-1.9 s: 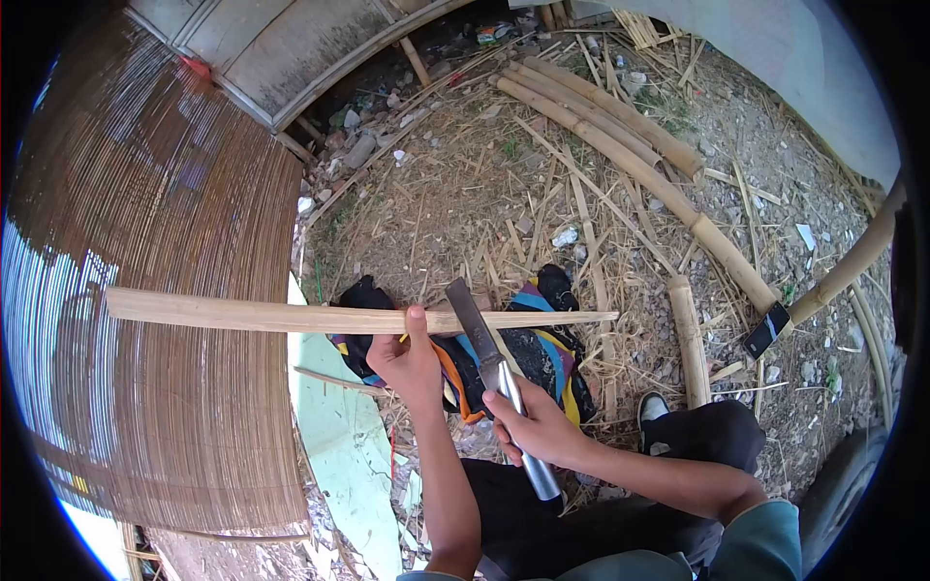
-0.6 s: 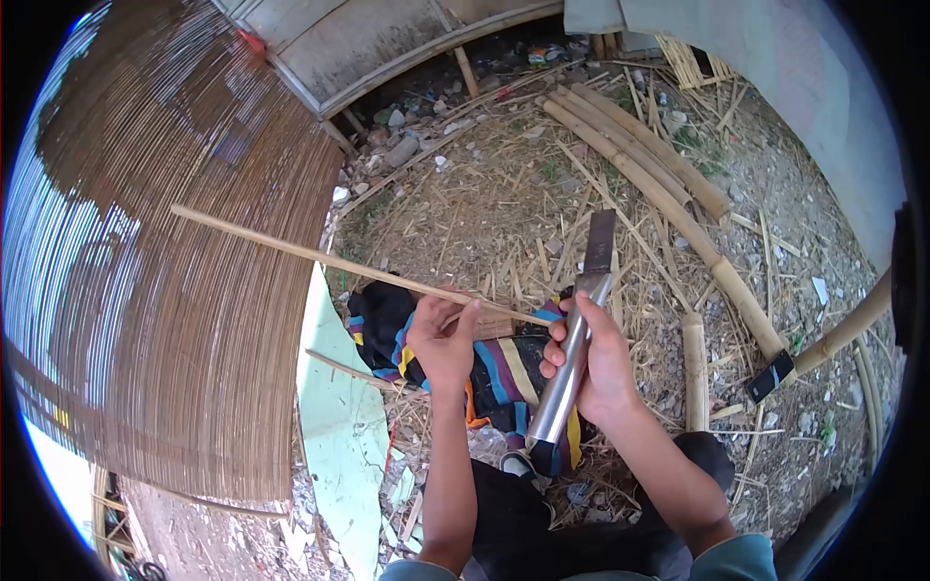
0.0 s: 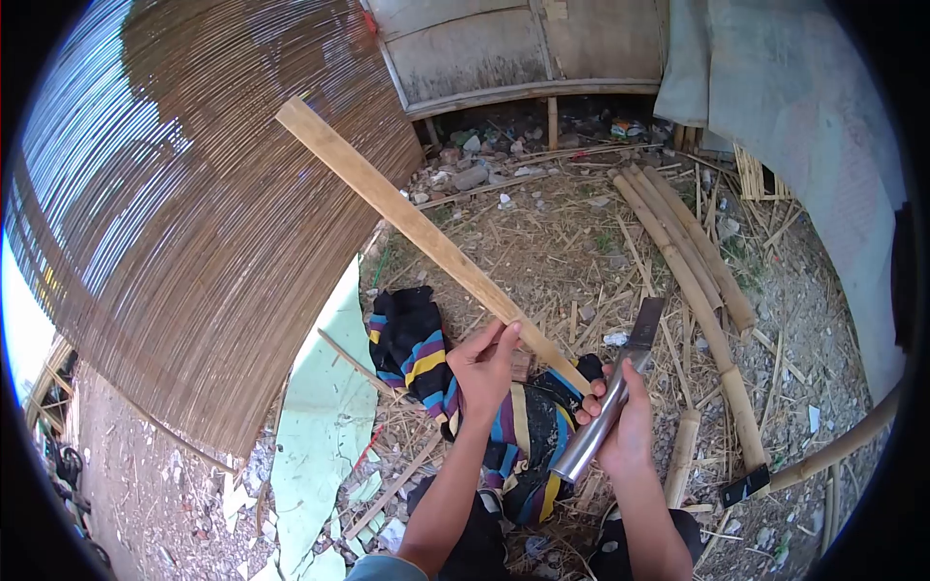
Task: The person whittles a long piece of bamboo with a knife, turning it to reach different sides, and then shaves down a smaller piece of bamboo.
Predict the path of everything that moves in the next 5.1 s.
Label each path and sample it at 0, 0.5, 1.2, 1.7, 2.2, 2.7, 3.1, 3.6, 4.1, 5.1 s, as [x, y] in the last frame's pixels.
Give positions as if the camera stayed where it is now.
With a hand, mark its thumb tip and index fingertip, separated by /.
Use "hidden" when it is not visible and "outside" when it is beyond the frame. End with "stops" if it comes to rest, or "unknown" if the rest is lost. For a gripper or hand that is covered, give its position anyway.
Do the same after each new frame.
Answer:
long flat bamboo strip: [458, 266] [462, 256] [507, 256] [611, 244] [533, 254] [478, 267] [455, 296] [464, 332] [465, 317] [579, 291]
knife with steel handle: [622, 378] [612, 375] [552, 403] [640, 299] [560, 153] [648, 372] [676, 432] [666, 441] [645, 440] [659, 430]
left hand: [512, 324]/[506, 310] [524, 328]/[516, 318] [558, 328]/[567, 322] [604, 337]/[611, 331] [563, 332]/[572, 352] [530, 324]/[538, 356] [488, 327]/[502, 328] [462, 338]/[502, 346] [477, 340]/[509, 338] [595, 365]/[599, 370]
right hand: [630, 357]/[610, 366] [619, 362]/[598, 371] [555, 427]/[570, 375] [667, 296]/[665, 240] [579, 193]/[627, 123] [655, 378]/[631, 378] [694, 407]/[677, 409] [691, 416]/[675, 418] [662, 419]/[642, 425] [643, 456]/[678, 411]

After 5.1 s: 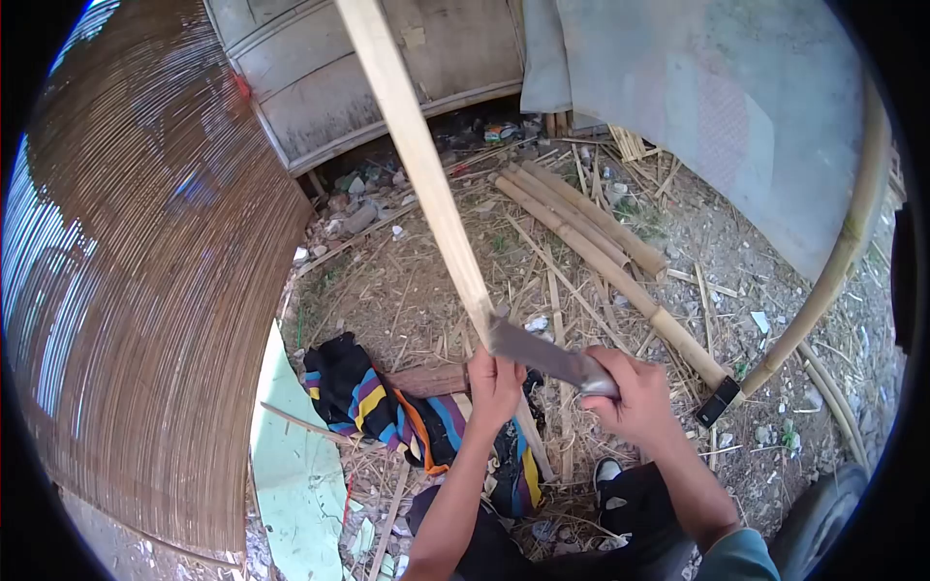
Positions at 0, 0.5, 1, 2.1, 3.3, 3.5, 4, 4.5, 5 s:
long flat bamboo strip: [468, 283] [521, 293] [548, 305] [542, 295] [525, 298] [538, 299] [538, 298] [538, 298] [526, 307]
knife with steel handle: [578, 370] [597, 262] [590, 265] [575, 323] [559, 343] [561, 351] [571, 334] [572, 320] [571, 255]
left hand: [503, 340]/[510, 344] [539, 345]/[540, 379] [558, 356]/[550, 384] [559, 375]/[543, 378] [527, 345]/[542, 366] [534, 352]/[545, 378] unknown
right hand: [573, 397]/[590, 350] [598, 289]/[626, 248] [593, 291]/[620, 258] [581, 333]/[605, 303] [547, 369]/[581, 325] [549, 386]/[583, 334] [555, 351]/[593, 314] [555, 352]/[589, 311] [550, 312]/[584, 276]

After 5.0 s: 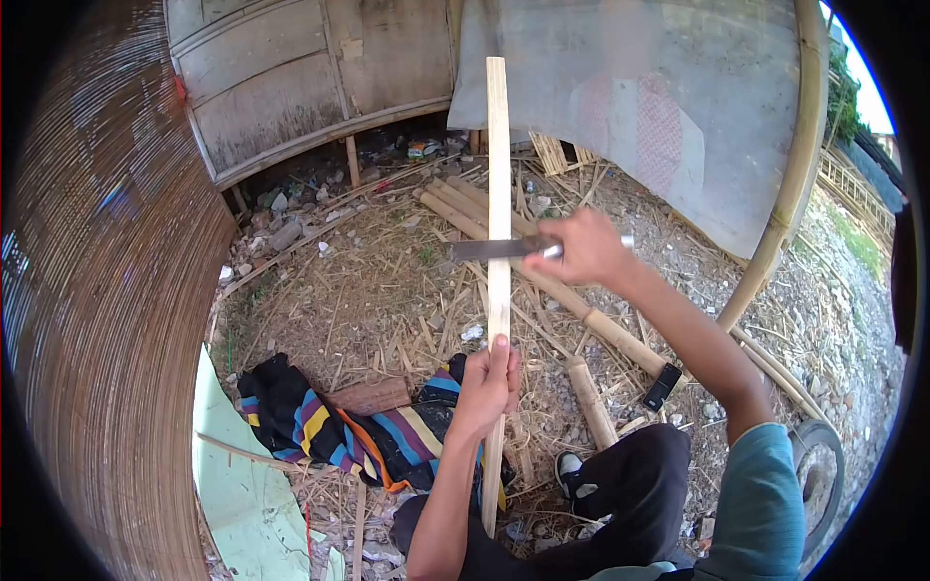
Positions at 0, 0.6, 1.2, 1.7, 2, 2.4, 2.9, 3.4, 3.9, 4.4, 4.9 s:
long flat bamboo strip: [498, 298] [482, 296] [451, 285] [456, 284] [454, 285] [454, 281] [455, 270] [461, 274] [457, 281] [452, 257] [459, 267]
knife with steel handle: [538, 247] [522, 239] [526, 312] [506, 319] [505, 307] [499, 297] [497, 283] [501, 295] [503, 227] [498, 260] [503, 311]
left hand: [500, 331]/[509, 367] [484, 325]/[494, 363] [462, 340]/[465, 372] [453, 332]/[467, 367] [449, 332]/[481, 356] [450, 327]/[482, 356] [449, 326]/[483, 355] [458, 332]/[484, 356] [454, 330]/[481, 354] [454, 334]/[483, 365] [458, 334]/[489, 365]
right hand: [524, 299]/[548, 267] [505, 260]/[540, 230] [518, 344]/[548, 288] [505, 355]/[534, 297] [500, 344]/[537, 287] [497, 336]/[526, 272] [497, 318]/[524, 254] [493, 336]/[522, 273] [489, 256]/[527, 215] [500, 293]/[521, 226] [514, 343]/[533, 266]

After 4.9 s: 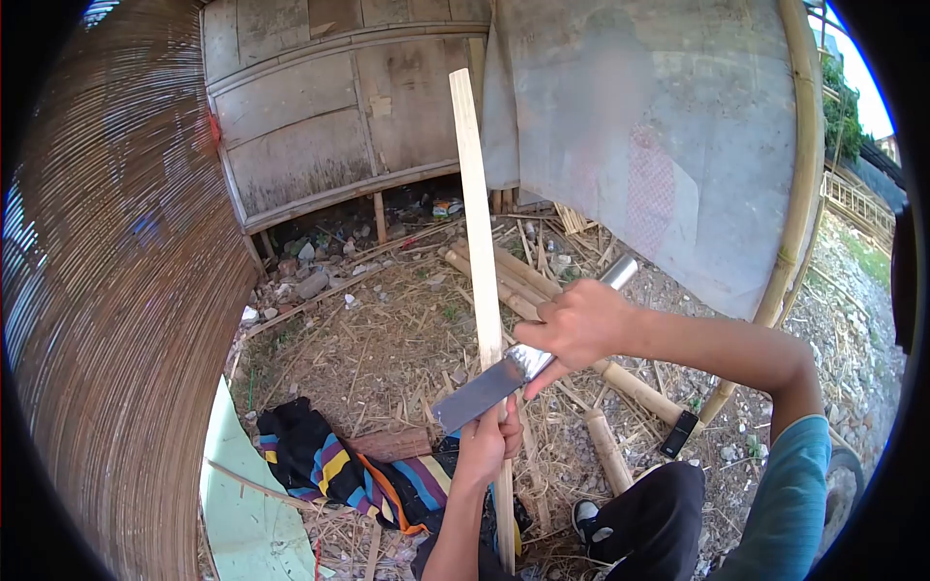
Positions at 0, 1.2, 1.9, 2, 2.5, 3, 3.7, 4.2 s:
long flat bamboo strip: [488, 322] [486, 331] [467, 334] [462, 334] [432, 321] [443, 322] [460, 330] [480, 334]
knife with steel handle: [526, 360] [516, 246] [575, 292] [573, 321] [554, 409] [545, 421] [566, 381] [549, 297]
left hand: [486, 381]/[512, 409] [487, 385]/[508, 412] [467, 386]/[494, 407] [463, 388]/[490, 407] [434, 396]/[461, 425] [445, 392]/[472, 425] [465, 385]/[490, 411] [482, 383]/[502, 415]
right hand: [535, 388]/[552, 322] [512, 268]/[525, 212] [563, 286]/[581, 292] [559, 316]/[571, 317] [545, 402]/[548, 418] [537, 422]/[544, 428] [567, 387]/[558, 387] [558, 317]/[587, 276]

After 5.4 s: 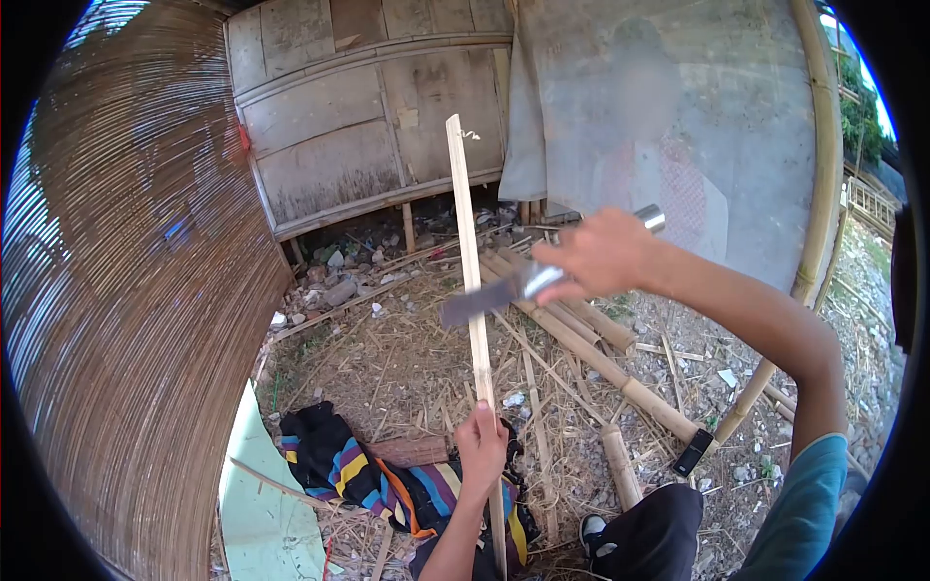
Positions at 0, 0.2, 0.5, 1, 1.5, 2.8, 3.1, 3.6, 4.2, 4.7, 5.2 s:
long flat bamboo strip: [480, 349] [493, 342] [536, 338] [503, 343] [471, 348] [511, 379] [537, 388] [495, 378] [486, 377] [505, 386] [504, 386]
knife with steel handle: [538, 280] [544, 354] [625, 57] [595, 322] [552, 390] [546, 404] [600, 235] [572, 380] [576, 390] [537, 435] [641, 215]
left hand: [481, 400]/[497, 432] [494, 401]/[507, 433] [515, 418]/[533, 444] [474, 402]/[496, 429] [465, 410]/[473, 430] [509, 408]/[516, 419] [530, 423]/[532, 440] [491, 411]/[500, 428] [469, 410]/[488, 437] [490, 414]/[508, 438] [487, 408]/[501, 442]
right hand: [545, 299]/[565, 260] [562, 371]/[558, 321] [620, 52]/[641, 74] [589, 325]/[595, 322] [548, 393]/[555, 389] [552, 418]/[568, 386] [594, 261]/[616, 249] [570, 386]/[586, 379] [573, 397]/[578, 393] [537, 452]/[553, 415] [637, 225]/[642, 229]

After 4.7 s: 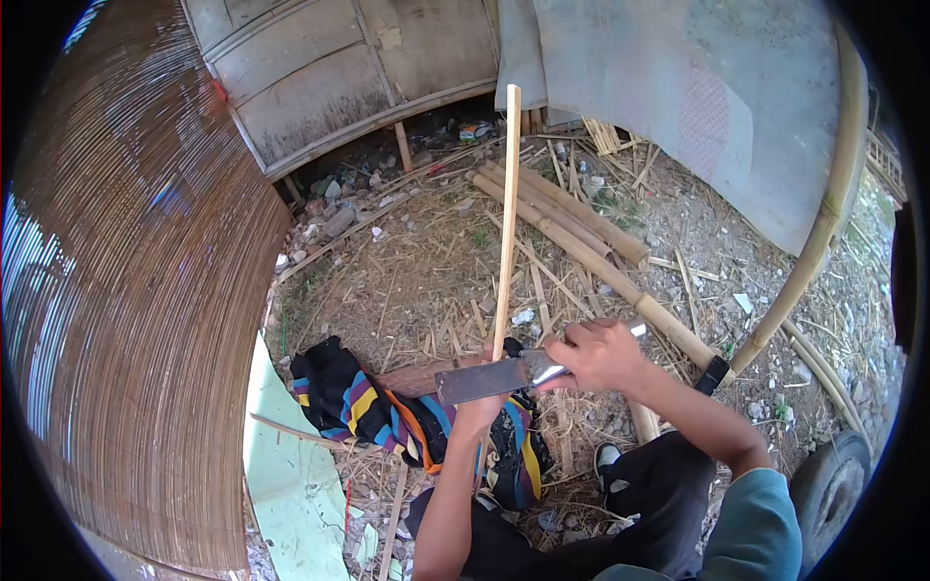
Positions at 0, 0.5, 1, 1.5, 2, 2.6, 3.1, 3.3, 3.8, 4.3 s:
long flat bamboo strip: [503, 308] [501, 308] [485, 309] [512, 310] [484, 327] [491, 306] [495, 305] [491, 305] [473, 311] [495, 305]
knife with steel handle: [541, 366] [654, 99] [544, 342] [607, 61] [543, 288] [540, 155] [641, 50] [575, 229] [611, 120] [588, 65]
left hand: [486, 341]/[509, 369] [483, 334]/[501, 374] [471, 339]/[491, 361] [489, 340]/[506, 371] [464, 337]/[487, 364] [472, 338]/[491, 372] [476, 340]/[492, 373] [471, 333]/[489, 368] [463, 340]/[475, 375] [484, 333]/[491, 351]
right hand: [541, 387]/[558, 341] [650, 109]/[655, 118] [538, 363]/[556, 329] [596, 63]/[625, 68] [550, 296]/[579, 255] [543, 172]/[575, 146] [635, 56]/[655, 63] [578, 257]/[608, 207] [606, 135]/[629, 120] [580, 84]/[612, 89]

